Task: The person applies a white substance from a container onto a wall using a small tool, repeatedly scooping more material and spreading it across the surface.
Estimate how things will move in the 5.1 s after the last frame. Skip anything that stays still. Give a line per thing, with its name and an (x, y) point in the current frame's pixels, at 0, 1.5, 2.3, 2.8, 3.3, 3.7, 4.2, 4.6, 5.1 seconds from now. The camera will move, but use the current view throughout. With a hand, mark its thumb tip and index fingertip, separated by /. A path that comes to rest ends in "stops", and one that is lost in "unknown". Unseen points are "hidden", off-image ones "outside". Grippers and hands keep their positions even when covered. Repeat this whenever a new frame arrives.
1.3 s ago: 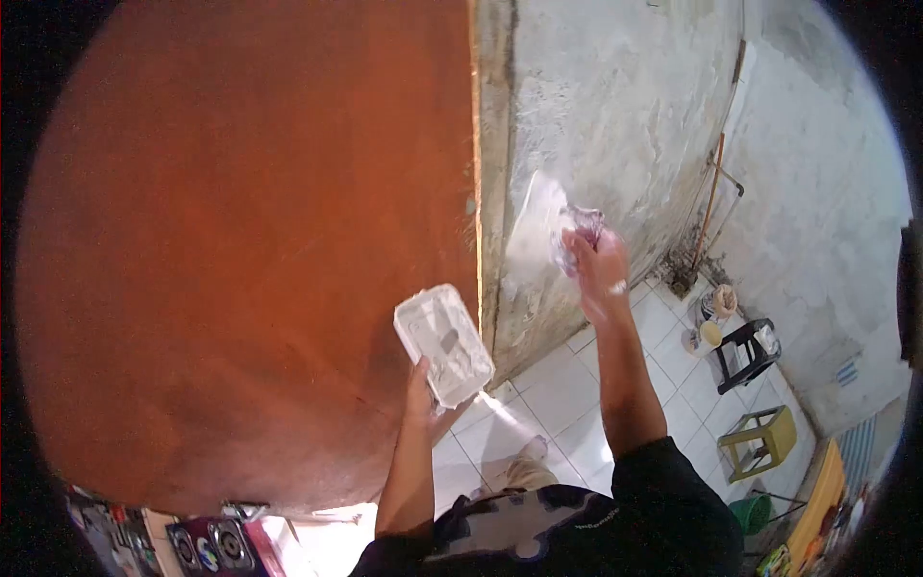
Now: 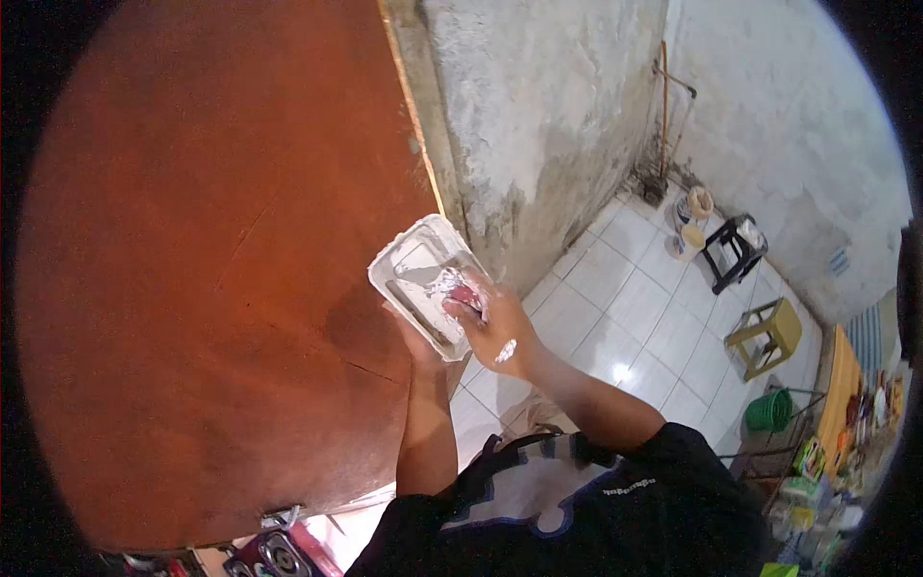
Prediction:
white rectangular plastic tub: (425, 283) (416, 256) (412, 252) stops
plaster-coated putty knife: (447, 287) (510, 123) (468, 65) (480, 59) (483, 56) (483, 78) (499, 80) (478, 80) (497, 67)
left hand: (381, 302)/(413, 260) (373, 267)/(395, 244) (371, 267)/(391, 240) (369, 269)/(387, 245) unknown
right hand: (452, 302)/(457, 276) (527, 126)/(519, 123) (481, 61)/(481, 72) (499, 63)/(495, 69) (500, 58)/(500, 67) (503, 78)/(497, 88) (509, 81)/(508, 92) (494, 81)/(494, 96) (512, 70)/(505, 84)

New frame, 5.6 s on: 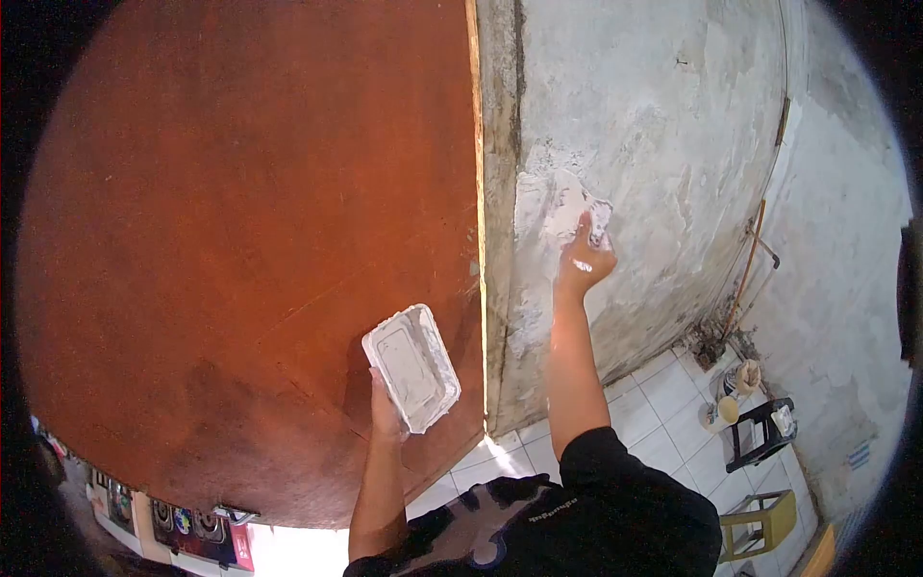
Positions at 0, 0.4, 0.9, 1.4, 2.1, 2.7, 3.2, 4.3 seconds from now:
plaster-coated putty knife: (574, 208) (531, 220) (527, 213) (523, 221) (544, 218) (533, 243) (548, 267) (532, 262)
right hand: (586, 214)/(579, 229) (542, 230)/(537, 248) (537, 230)/(532, 247) (526, 243)/(548, 269) (534, 239)/(547, 257) (533, 261)/(551, 266) (541, 278)/(556, 286) (538, 275)/(542, 271)

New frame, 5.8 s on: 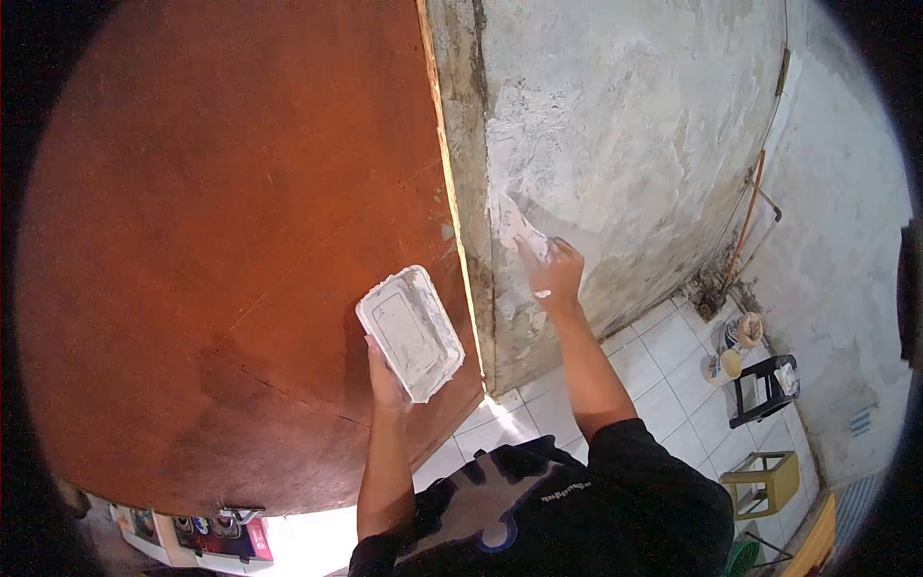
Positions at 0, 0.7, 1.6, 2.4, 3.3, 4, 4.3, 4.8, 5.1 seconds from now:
white rectangular plastic tub: (410, 332) (410, 332) hidden hidden (462, 324) (484, 323) (459, 324) (440, 337) (439, 340)
plaster-coated putty knife: (522, 229) (505, 220) (527, 236) (521, 228) (517, 308) (512, 317) (523, 271) (521, 241) (535, 267)
right hand: (523, 244)/(535, 243) (508, 237)/(519, 246) (528, 245)/(547, 253) (527, 237)/(542, 237) (533, 316)/(544, 315) (519, 328)/(524, 324) (529, 285)/(540, 278) (534, 247)/(548, 239) (546, 278)/(552, 275)

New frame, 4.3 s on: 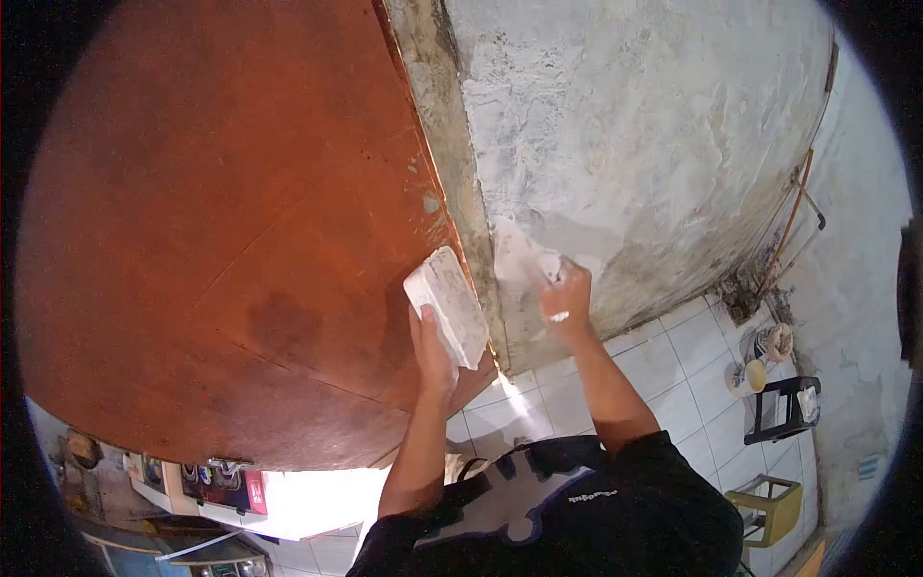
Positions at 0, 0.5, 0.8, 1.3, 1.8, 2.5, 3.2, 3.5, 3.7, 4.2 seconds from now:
white rectangular plastic tub: (447, 306) (429, 316) (428, 319) (426, 324) (421, 323) (420, 324) (418, 325) (424, 324) stops
plaster-coated putty knife: (522, 254) (528, 220) (539, 249) (519, 249) (530, 222) (541, 229) (516, 249) (520, 244) (546, 254) (505, 269)
left hand: (426, 308)/(428, 293) (404, 324)/(411, 307) unknown
right hand: (527, 270)/(541, 263) (541, 227)/(559, 220) (551, 263)/(558, 260) (530, 259)/(539, 261) (537, 231)/(551, 229) (547, 243)/(557, 247) (519, 262)/(536, 253) (533, 253)/(547, 253) (548, 266)/(554, 269) (509, 279)/(518, 284)

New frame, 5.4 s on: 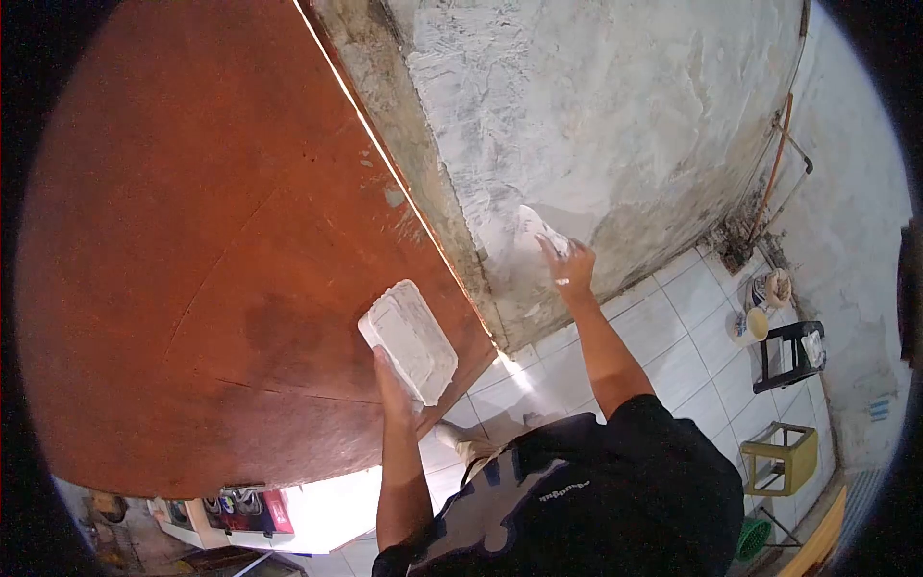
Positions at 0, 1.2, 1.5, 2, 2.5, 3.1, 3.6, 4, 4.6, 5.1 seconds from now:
white rectangular plastic tub: (408, 340) (411, 333) (421, 332) (426, 329) (421, 330) (415, 332) (416, 333) (417, 334) (420, 324) (436, 322)
plaster-coated putty knife: (538, 232) (515, 227) (531, 250) (510, 235) (510, 233) (550, 219) (524, 216) (538, 257) (486, 304) (480, 321)
left hand: (374, 348)/(390, 326) (376, 336)/(393, 313) (385, 334)/(402, 315) (390, 330)/(402, 309) unknown
right hand: (540, 242)/(550, 240) (534, 243)/(529, 228) (534, 265)/(540, 266) (519, 247)/(531, 246) (517, 247)/(535, 246) (548, 236)/(561, 235) (521, 236)/(537, 232) (534, 274)/(549, 273) (495, 317)/(502, 310) (481, 333)/(493, 323)

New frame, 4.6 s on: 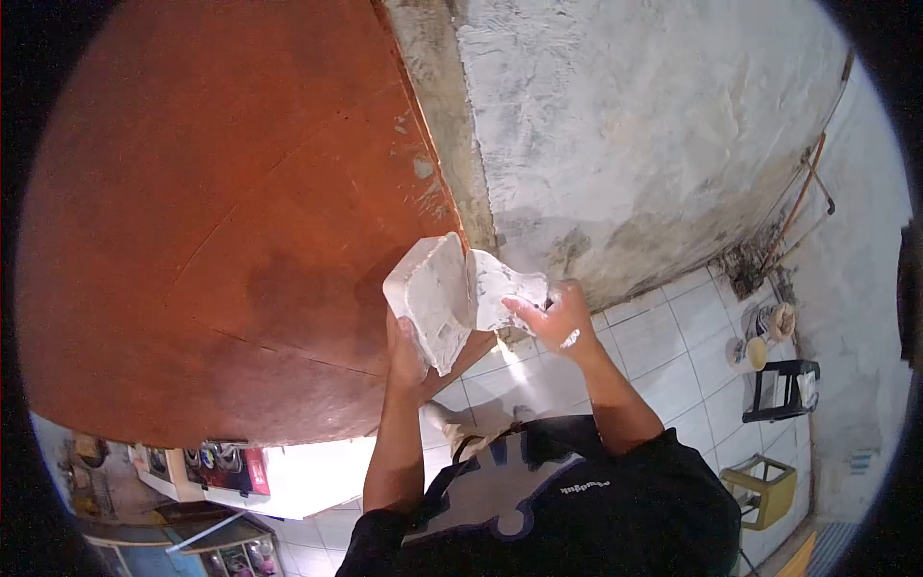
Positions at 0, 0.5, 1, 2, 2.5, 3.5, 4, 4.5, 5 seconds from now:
white rectangular plastic tub: (431, 300) (449, 301) (441, 311) (451, 302) (416, 315) (424, 313) stops
plaster-coated putty knife: (503, 288) (495, 306) (493, 296) (504, 293) (529, 263) (533, 270) (510, 267) (549, 259) (534, 249)
left hand: (399, 310)/(405, 286) (415, 313)/(423, 287) (389, 311)/(424, 285) (438, 316)/(422, 290) (393, 329)/(381, 309) (382, 319)/(403, 293) (379, 323)/(398, 293) stops
right hand: (511, 303)/(518, 298) (495, 317)/(508, 309) (508, 300)/(514, 292) (502, 308)/(516, 310) (539, 279)/(547, 271) (541, 286)/(547, 285) (517, 280)/(525, 280) (553, 275)/(561, 270) (542, 256)/(550, 259)

